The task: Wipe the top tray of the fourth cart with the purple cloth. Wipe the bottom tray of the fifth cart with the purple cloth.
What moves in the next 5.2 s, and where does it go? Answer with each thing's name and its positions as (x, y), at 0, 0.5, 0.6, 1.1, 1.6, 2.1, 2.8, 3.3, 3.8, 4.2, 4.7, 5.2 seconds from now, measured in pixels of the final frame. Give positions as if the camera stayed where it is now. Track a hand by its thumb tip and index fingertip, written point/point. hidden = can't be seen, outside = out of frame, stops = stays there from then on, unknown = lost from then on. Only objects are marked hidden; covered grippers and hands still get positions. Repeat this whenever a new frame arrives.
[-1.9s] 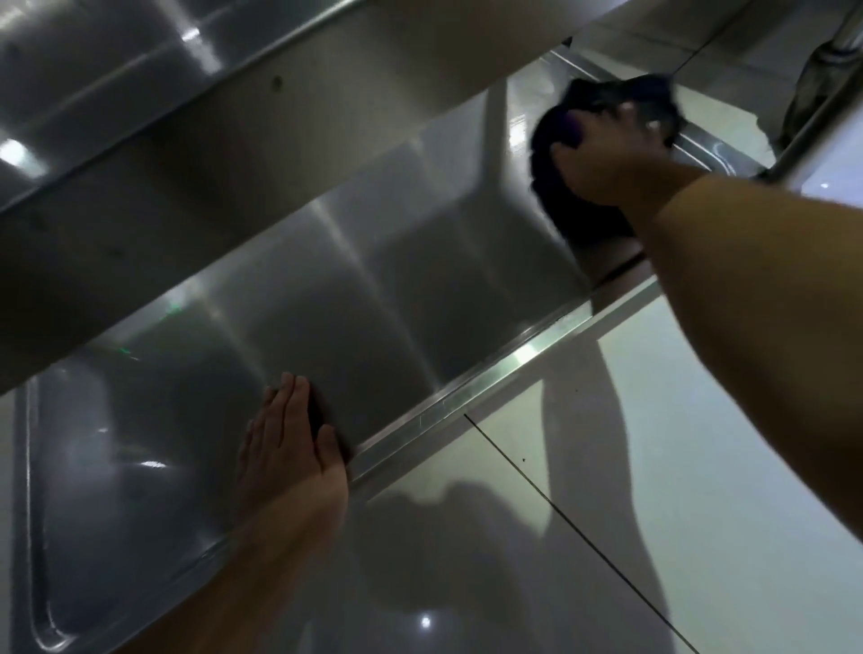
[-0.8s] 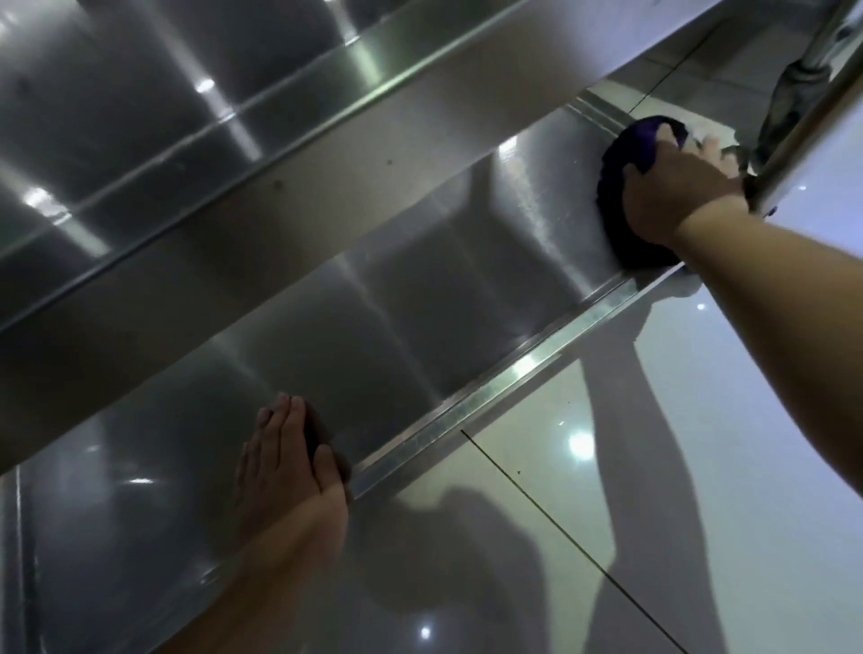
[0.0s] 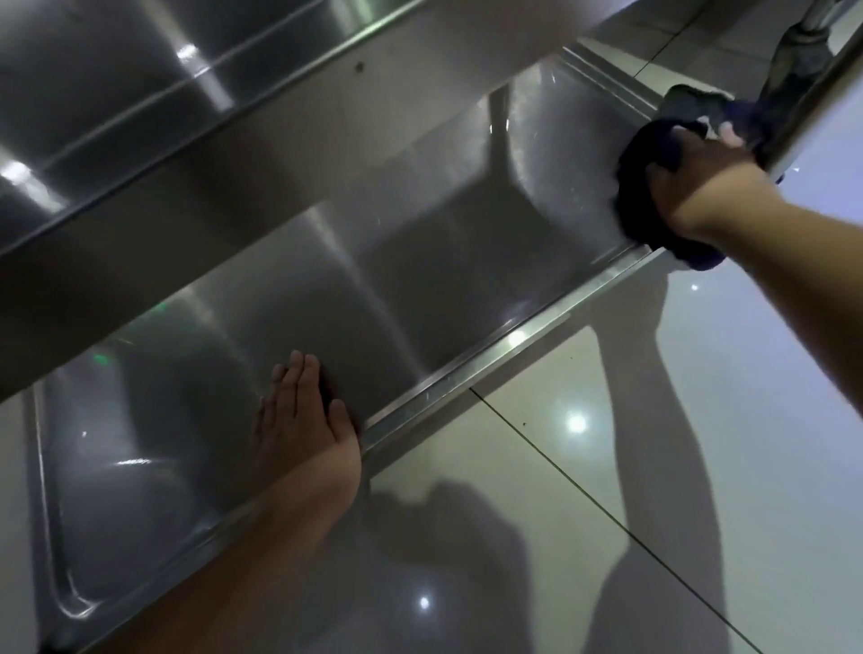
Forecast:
purple cloth: (681, 173) (487, 347) (438, 384) (467, 455) outside hidden hidden hidden hidden hidden hidden hidden
left hand: (333, 408)/(306, 362) (331, 410)/(305, 366) (333, 409)/(306, 364) (331, 394)/(308, 349) (193, 578)/(199, 488) unknown
right hand: (655, 162)/(681, 149) (467, 353)/(474, 333) (416, 384)/(423, 368) (401, 396)/(426, 407) (299, 521)/(332, 585) unknown

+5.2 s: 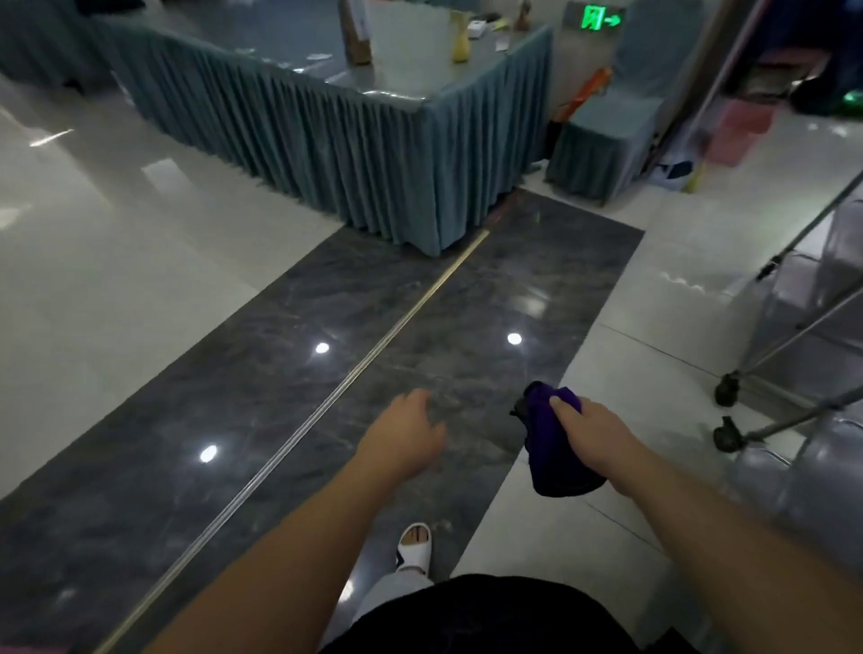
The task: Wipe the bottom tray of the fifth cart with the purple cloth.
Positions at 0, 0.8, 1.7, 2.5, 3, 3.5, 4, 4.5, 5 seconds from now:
purple cloth: (557, 441) (726, 362) (768, 318) (769, 367) (732, 422) (759, 458) (755, 453) (808, 538) (810, 477)
left hand: (436, 424)/(424, 397) (644, 271)/(645, 259) (776, 258)/(792, 265) (795, 338)/(806, 351) (748, 403)/(760, 413) (758, 422)/(767, 425) (782, 434)/(782, 435) stops
right hand: (552, 394)/(547, 417) (746, 325)/(733, 349) (812, 315)/(785, 321) (806, 382)/(782, 375) (763, 431)/(749, 432) (787, 461)/(777, 464) (761, 439)/(771, 444) (821, 523)/(838, 547) (810, 461)/(825, 468)

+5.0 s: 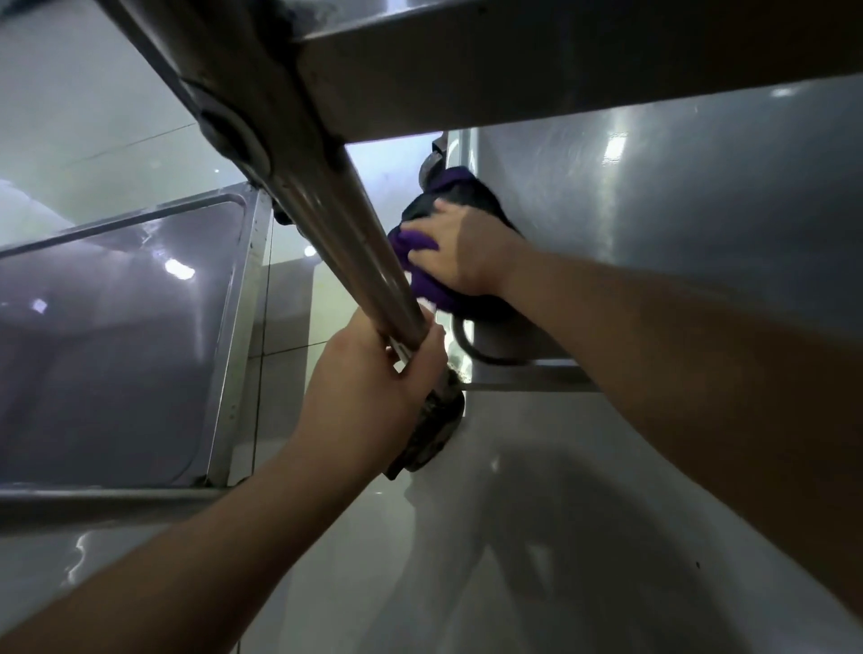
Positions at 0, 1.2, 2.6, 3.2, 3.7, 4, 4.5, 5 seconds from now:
purple cloth: (452, 243) (600, 296) (512, 326) outside (616, 250) (570, 260) outside (853, 322)
left hand: (437, 328)/(431, 328) (434, 327)/(429, 333) (428, 328)/(432, 335) (426, 327)/(436, 336) (419, 326)/(432, 335) (421, 323)/(435, 332) (423, 323)/(432, 327) (433, 318)/(415, 337)
right hand: (414, 252)/(404, 231) (562, 303)/(569, 256) (474, 337)/(474, 287) outside (579, 262)/(578, 225) (541, 272)/(527, 236) (805, 251)/(806, 202) (804, 333)/(780, 273)

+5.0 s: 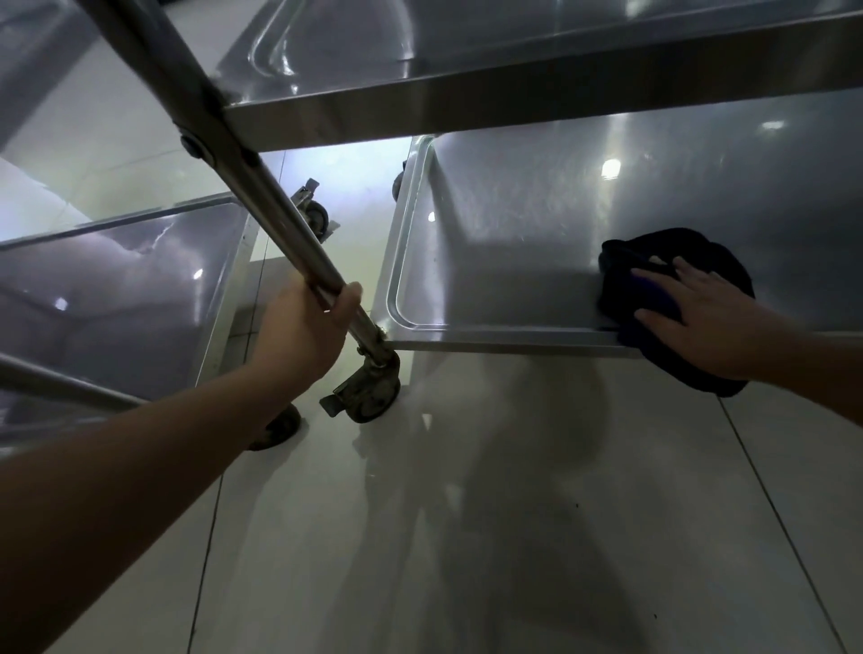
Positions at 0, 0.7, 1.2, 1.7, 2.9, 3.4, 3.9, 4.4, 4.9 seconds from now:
purple cloth: (674, 305) (674, 302) (680, 298) outside outside (659, 234) outside (735, 195) outside
left hand: (354, 282)/(342, 297) (545, 354)/(533, 346) (610, 263)/(593, 253) (602, 282)/(582, 257) (609, 294)/(584, 260) (608, 294)/(587, 256) (613, 299)/(587, 259) (614, 302)/(587, 259) (605, 303)/(586, 261)
right hand: (637, 312)/(633, 269) (637, 308)/(630, 266) (642, 302)/(636, 259) outside outside (639, 246)/(625, 207) outside (706, 199)/(700, 168) outside

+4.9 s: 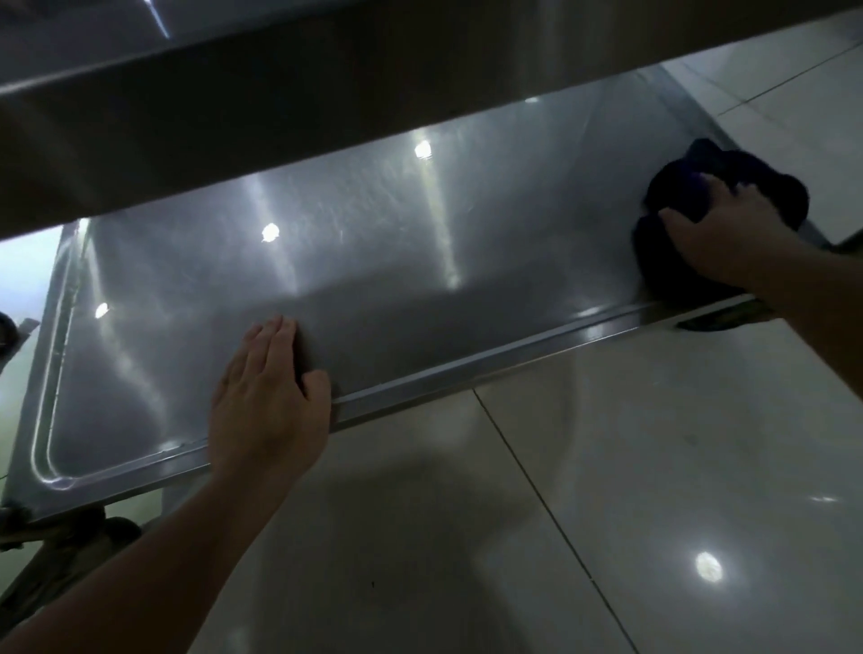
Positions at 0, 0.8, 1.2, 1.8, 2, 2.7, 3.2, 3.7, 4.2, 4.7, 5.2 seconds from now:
purple cloth: (712, 218) (627, 151) (735, 219) (471, 335) (642, 273) (430, 430) (480, 495) (448, 608) hidden hidden hidden
left hand: (309, 370)/(283, 324) (311, 371)/(284, 323) (309, 368)/(283, 324) (305, 367)/(280, 323) (308, 367)/(281, 324) (297, 358)/(279, 318) (298, 351)/(294, 349) (272, 461)/(272, 430) unknown
right hand: (663, 213)/(705, 181) (593, 141)/(617, 115) (722, 206)/(772, 180) (442, 359)/(441, 307) (597, 279)/(621, 238) (409, 378)/(400, 409) (481, 420)/(446, 447) (420, 500)/(403, 540) unknown

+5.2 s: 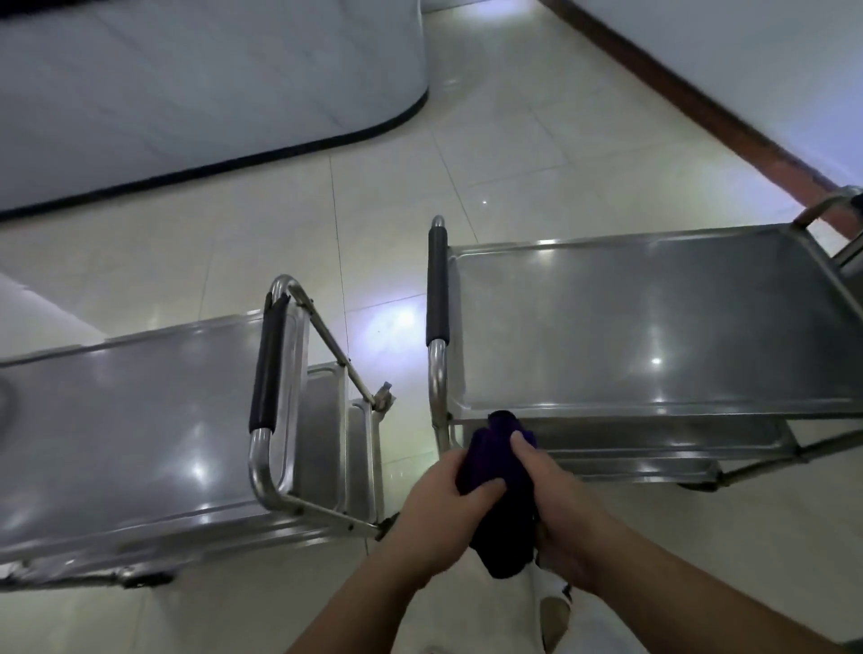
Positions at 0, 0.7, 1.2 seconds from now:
purple cloth: (500, 494) (501, 364) (443, 317)
left hand: (503, 478)/(496, 456) (486, 329)/(481, 323) (407, 305)/(407, 304)
right hand: (512, 438)/(493, 447) (528, 352)/(513, 354) (465, 293)/(486, 281)

